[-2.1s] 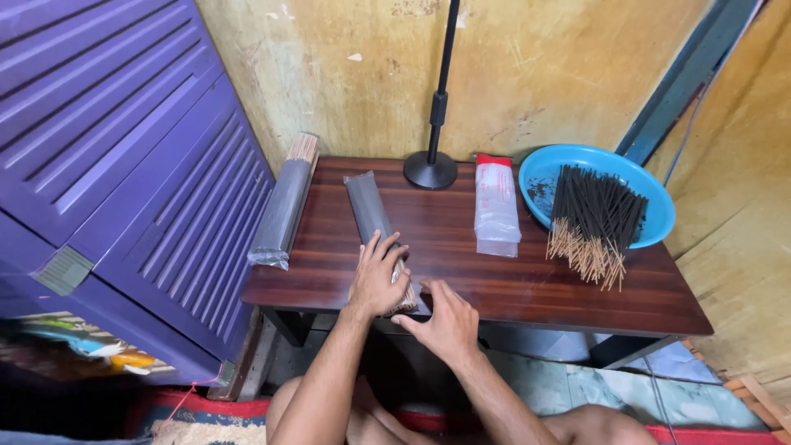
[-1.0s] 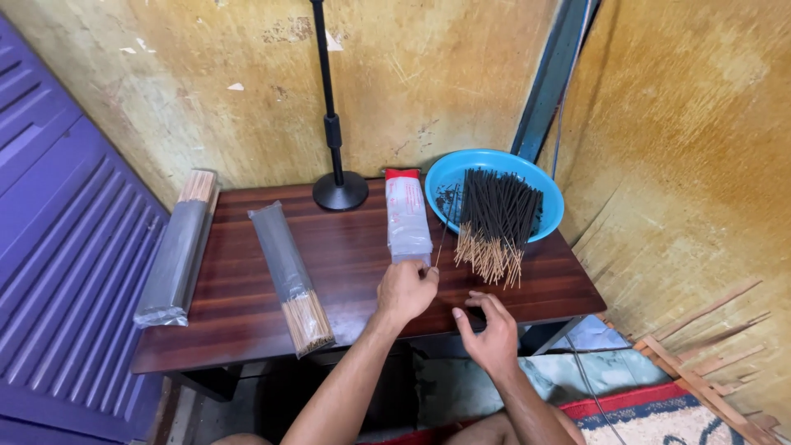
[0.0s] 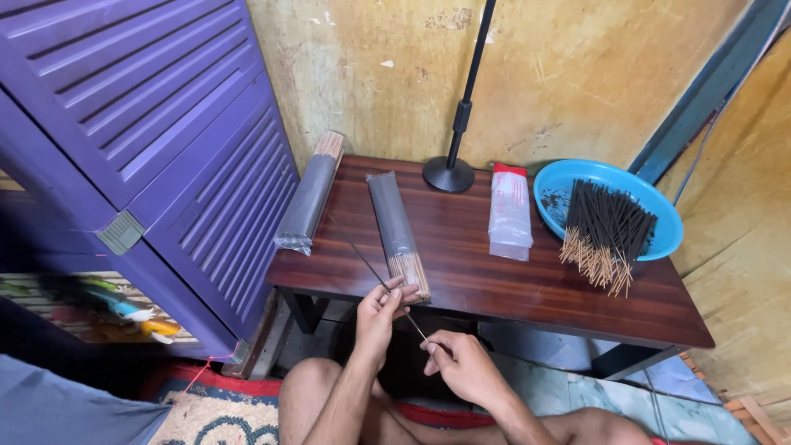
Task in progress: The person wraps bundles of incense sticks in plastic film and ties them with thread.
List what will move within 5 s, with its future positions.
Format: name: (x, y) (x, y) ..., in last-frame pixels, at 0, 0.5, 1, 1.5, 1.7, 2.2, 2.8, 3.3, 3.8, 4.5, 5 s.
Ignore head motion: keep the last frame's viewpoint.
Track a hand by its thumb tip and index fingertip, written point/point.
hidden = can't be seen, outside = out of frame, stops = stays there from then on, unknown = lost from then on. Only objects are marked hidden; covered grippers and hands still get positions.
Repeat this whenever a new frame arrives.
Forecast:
black incense stick: (377, 277) (407, 303) (424, 338) (451, 376) (458, 387) (453, 393) (440, 390) (446, 377) (438, 366) (426, 314) (424, 312)
left hand: (395, 292)/(402, 279) (415, 310)/(414, 296) (414, 317)/(412, 310) (411, 318)/(408, 306) (404, 310)/(402, 292) (406, 303)/(405, 287) (422, 314)/(418, 323) (426, 311)/(431, 322) (421, 310)/(419, 326) (414, 272)/(409, 242) (416, 268)/(409, 241)
right hand: (438, 351)/(422, 351) (437, 346)/(431, 343) (433, 346)/(428, 339) (441, 352)/(434, 345) (446, 358)/(442, 351) (438, 350)/(435, 344) (429, 326)/(423, 326) (434, 346)/(429, 342) (429, 344)/(424, 341) (428, 328)/(422, 333) (428, 336)/(422, 341)

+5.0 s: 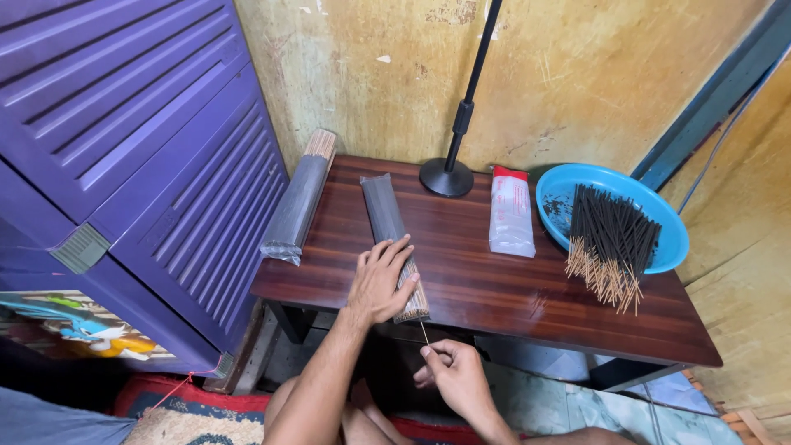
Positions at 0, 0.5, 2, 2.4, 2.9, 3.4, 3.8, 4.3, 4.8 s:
right hand: (428, 352)/(421, 357) (419, 337)/(404, 345) (424, 326)/(438, 298) (421, 318)/(440, 289) stops

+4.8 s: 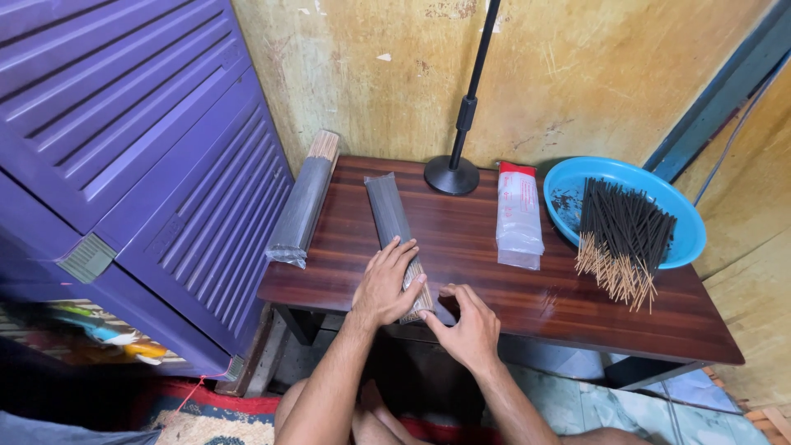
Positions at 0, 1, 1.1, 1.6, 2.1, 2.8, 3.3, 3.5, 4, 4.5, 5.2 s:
black incense stick: hidden hidden hidden hidden hidden (518, 253) (413, 276) (397, 294) (415, 328) (428, 353) (473, 397)
left hand: (421, 277)/(414, 250) (422, 278)/(415, 251) (422, 275)/(417, 253) (551, 265)/(543, 263) (576, 254)/(567, 259) (486, 314)/(482, 321) (405, 317)/(403, 295) (401, 306)/(409, 290) (406, 317)/(406, 305) (411, 326)/(411, 320) (410, 325)/(407, 303)
right hand: (424, 316)/(445, 291) (432, 324)/(449, 297) (470, 326)/(480, 308) (588, 324)/(591, 327) (585, 324)/(592, 328) (520, 309)/(509, 310) (441, 349)/(430, 349) (446, 374)/(431, 376) (443, 361)/(436, 352) (431, 358)/(428, 344) (461, 369)/(458, 360)

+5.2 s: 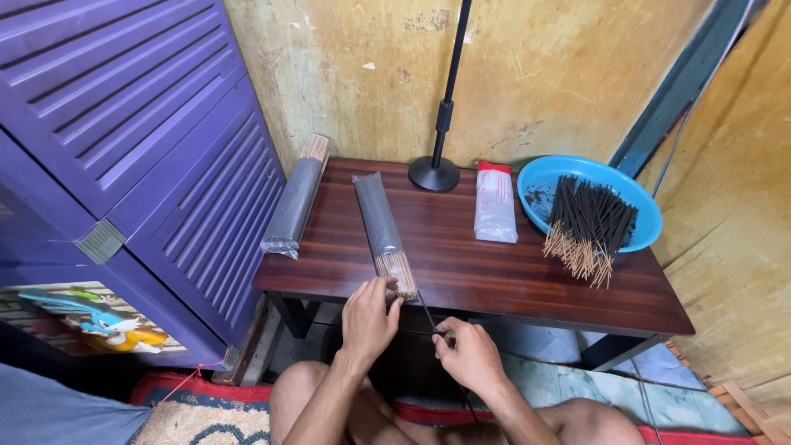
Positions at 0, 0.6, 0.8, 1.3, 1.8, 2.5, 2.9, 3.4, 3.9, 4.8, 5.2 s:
black incense stick: (452, 365) (453, 380) (452, 379) (437, 374) (426, 357) (425, 328) (417, 317) (414, 300) (412, 297) stops
left hand: (396, 300)/(393, 281) (400, 299)/(400, 283) (416, 310)/(413, 317) (414, 304)/(418, 311) (406, 306)/(410, 316) (401, 263)/(395, 234) (404, 266)/(399, 237) stops
right hand: (442, 339)/(440, 333) (435, 335)/(433, 327) (429, 327)/(427, 322) (431, 349)/(426, 343) (419, 335)/(415, 332) (422, 321)/(418, 326) (416, 310)/(414, 317) (417, 302)/(412, 310) (414, 301)/(410, 308) (419, 297)/(415, 306) (419, 299)/(420, 296)

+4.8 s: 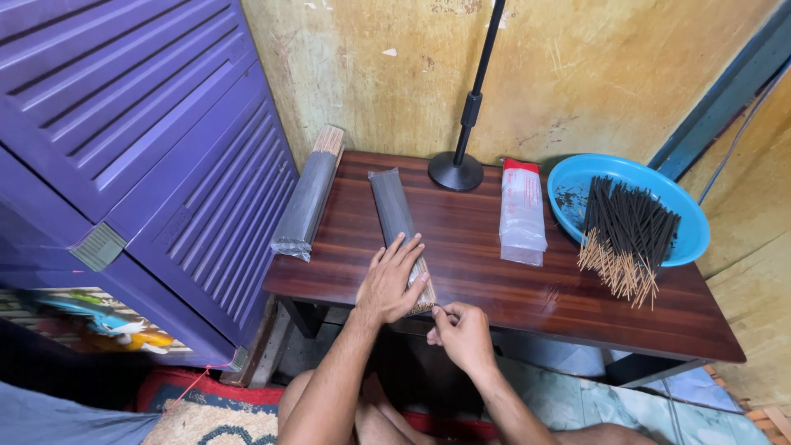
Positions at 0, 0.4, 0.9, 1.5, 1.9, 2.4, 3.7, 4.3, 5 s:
left hand: (423, 277)/(419, 247) (424, 276)/(419, 247) (424, 276)/(419, 246) (425, 276)/(419, 246) (423, 271)/(419, 246) (422, 270)/(419, 247) (422, 273)/(422, 249) (376, 245)/(381, 223) (412, 258)/(398, 236)
right hand: (437, 312)/(432, 321) (437, 314)/(438, 311) (435, 310)/(445, 298) stops

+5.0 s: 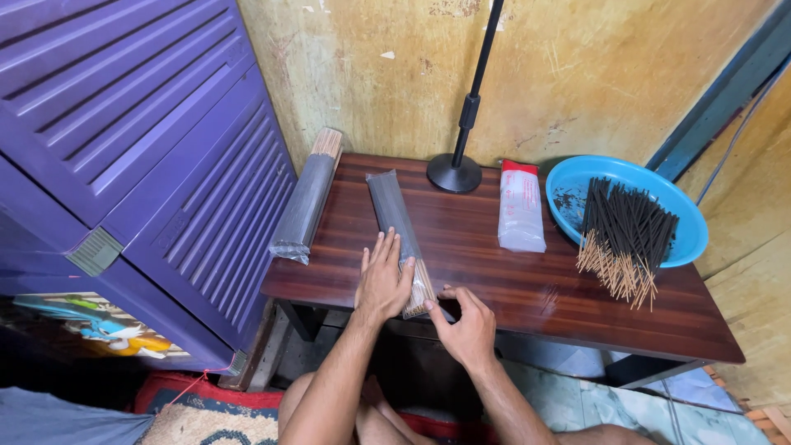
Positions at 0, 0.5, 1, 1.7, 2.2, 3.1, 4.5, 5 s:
black incense stick: hidden hidden hidden hidden hidden (580, 223) (414, 324) (438, 345)
left hand: (411, 262)/(397, 239) (409, 262)/(399, 241) (409, 258)/(398, 238) (563, 256)/(554, 260) (567, 251)/(559, 254) (541, 256)/(539, 270) (426, 332)/(437, 323) (441, 335)/(445, 327)
right hand: (431, 304)/(441, 298) (430, 305)/(441, 299) (443, 313)/(454, 296) (597, 311)/(591, 314) (598, 313)/(592, 316) (593, 314)/(586, 316) (444, 364)/(442, 348) (450, 365)/(448, 353)

